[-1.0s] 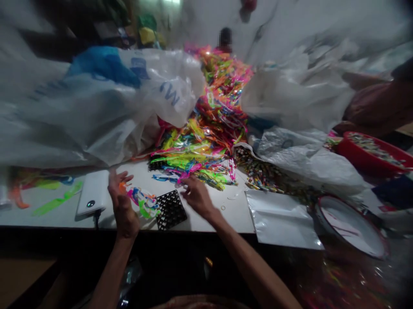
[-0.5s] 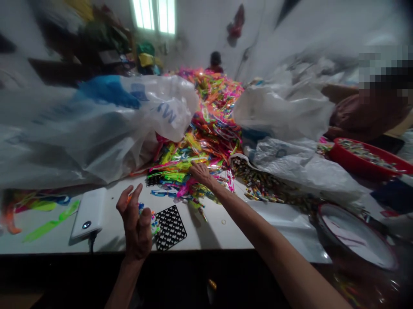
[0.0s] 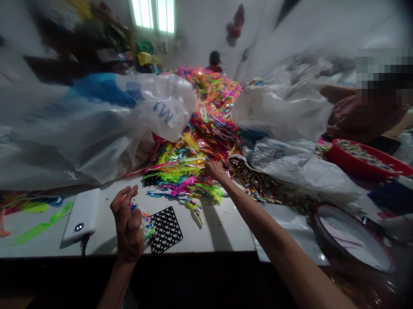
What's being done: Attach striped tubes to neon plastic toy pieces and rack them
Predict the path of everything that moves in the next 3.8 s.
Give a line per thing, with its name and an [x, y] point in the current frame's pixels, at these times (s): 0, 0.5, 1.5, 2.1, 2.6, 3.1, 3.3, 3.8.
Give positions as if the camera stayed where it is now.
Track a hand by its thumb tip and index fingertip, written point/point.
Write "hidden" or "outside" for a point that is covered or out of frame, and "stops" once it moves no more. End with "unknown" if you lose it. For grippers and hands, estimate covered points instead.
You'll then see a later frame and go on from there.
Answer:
bunch of neon plastic toy pieces: [146, 224] [145, 228] [141, 227] [140, 221] [143, 227] [149, 238] [153, 234] [156, 232]
neon yellow plastic toy piece: hidden [181, 196] hidden [149, 229] [151, 228] [154, 243] [157, 238] [159, 237]
blue plastic toy piece: [161, 195] [161, 195] [161, 195] [161, 195] [161, 195] [161, 195] [185, 208] [216, 208]
left hand: [137, 210]/[137, 188] [136, 212]/[138, 190] [139, 211]/[140, 190] [134, 218]/[139, 190] [137, 213]/[141, 189] [144, 224]/[142, 199] [147, 218]/[154, 200] [151, 218]/[157, 199]
right hand: [208, 168]/[207, 169] [191, 214]/[191, 215] unknown

